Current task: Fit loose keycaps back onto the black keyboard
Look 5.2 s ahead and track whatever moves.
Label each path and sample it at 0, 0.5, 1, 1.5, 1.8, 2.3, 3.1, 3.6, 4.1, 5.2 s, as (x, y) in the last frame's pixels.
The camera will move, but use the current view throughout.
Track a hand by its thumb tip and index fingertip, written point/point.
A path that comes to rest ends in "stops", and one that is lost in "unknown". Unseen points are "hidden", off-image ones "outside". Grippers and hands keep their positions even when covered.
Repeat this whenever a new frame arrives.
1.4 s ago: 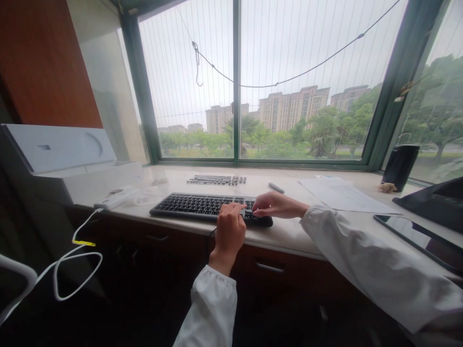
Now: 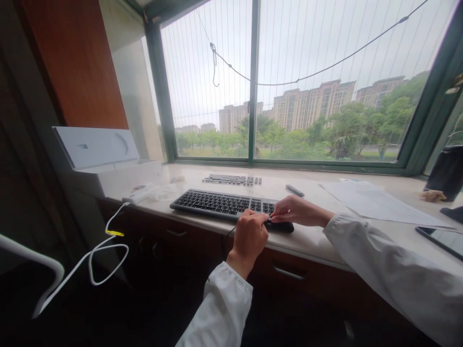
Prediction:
left hand: (262, 219)/(273, 216) (263, 219)/(272, 216) (262, 219)/(272, 218) (261, 220)/(271, 216) (257, 220)/(265, 206) stops
right hand: (272, 222)/(274, 222) (273, 222)/(275, 222) (272, 223)/(275, 222) (273, 222)/(273, 221) (272, 214)/(274, 215) (269, 219)/(275, 221) (272, 212)/(276, 214) (270, 215)/(271, 218) (282, 217)/(269, 222) (283, 214)/(269, 223)

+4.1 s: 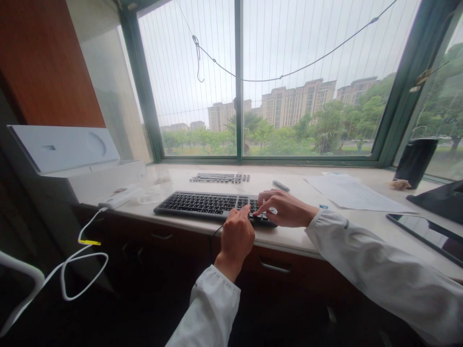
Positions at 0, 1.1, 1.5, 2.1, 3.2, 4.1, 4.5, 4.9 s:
left hand: (244, 219)/(251, 206) (244, 217)/(251, 206) (244, 217)/(251, 206) (244, 218)/(251, 207) (244, 217)/(251, 207) (245, 218)/(250, 201) (249, 216)/(254, 202) (243, 205)/(246, 200)
right hand: (268, 213)/(255, 219) (269, 211)/(256, 220) (269, 210)/(258, 221) (266, 209)/(255, 219) (263, 210)/(257, 217) (256, 214)/(259, 212) (260, 183)/(265, 187) (255, 179)/(258, 179)

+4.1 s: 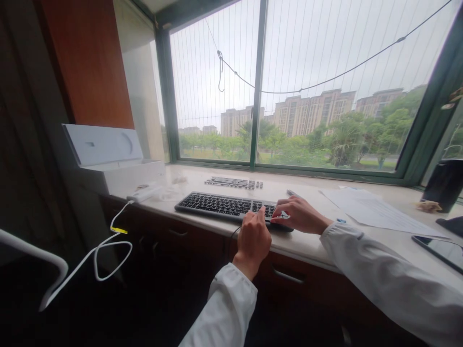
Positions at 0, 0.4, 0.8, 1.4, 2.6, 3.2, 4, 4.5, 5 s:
small black keycap: hidden (260, 187) (260, 187) (260, 187) (264, 188) (273, 213) (276, 214) (275, 210) (271, 210)
left hand: (261, 223)/(266, 207) (266, 221)/(271, 208) (259, 210)/(262, 206) (259, 211)/(262, 207) (258, 211)/(262, 207) (263, 213)/(266, 213) (262, 212)/(267, 215) stops
right hand: (271, 220)/(275, 219) (277, 191)/(280, 195) (269, 186)/(271, 186) (262, 188)/(262, 186) (266, 190)/(266, 187) (277, 217)/(274, 215) stops

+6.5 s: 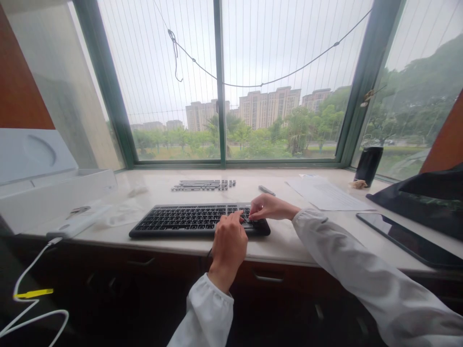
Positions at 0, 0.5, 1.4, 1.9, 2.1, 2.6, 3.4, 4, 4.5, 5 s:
left hand: (238, 223)/(244, 212) (245, 224)/(249, 216) (240, 226)/(248, 211) (242, 225)/(248, 208) (240, 224)/(247, 207) (239, 226)/(247, 210) (243, 225)/(247, 206) (249, 230)/(255, 212) (247, 225)/(250, 204) (244, 225)/(247, 203)
right hand: (248, 220)/(252, 219) (247, 216)/(248, 214) (247, 216)/(246, 214) (247, 215)/(248, 215) (248, 214)/(248, 215) (248, 213)/(248, 215) (247, 213)/(248, 214) (247, 213)/(247, 214) (247, 213)/(247, 214) (253, 201)/(254, 202)

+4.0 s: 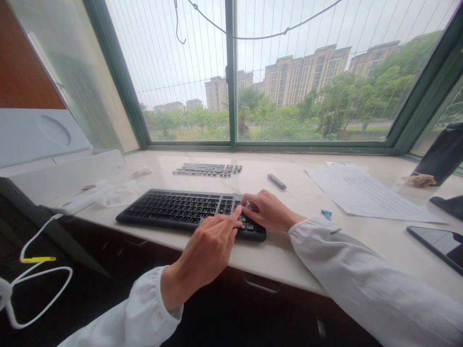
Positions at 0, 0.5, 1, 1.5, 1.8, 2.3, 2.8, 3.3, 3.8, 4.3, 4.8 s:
left hand: (236, 233)/(247, 211) (236, 226)/(242, 200) (235, 224)/(240, 199) (234, 224)/(238, 198) (234, 226)/(239, 198) (236, 226)/(239, 225) stops
right hand: (242, 208)/(243, 210) (242, 208)/(243, 210) (252, 194)/(255, 195) (259, 236)/(247, 185) (260, 246)/(243, 190) unknown

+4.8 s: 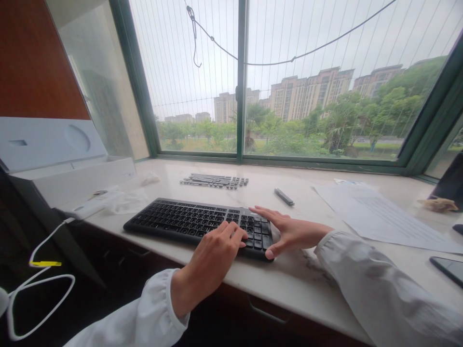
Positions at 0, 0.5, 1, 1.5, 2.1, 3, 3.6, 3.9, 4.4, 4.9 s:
left hand: (240, 242)/(245, 240) (250, 246)/(253, 243) (241, 243)/(249, 246) (247, 241)/(249, 243) (233, 238)/(257, 230) (240, 244)/(248, 231) (240, 247)/(255, 230) (240, 242)/(248, 225) (240, 243)/(246, 220) (239, 241)/(246, 215)

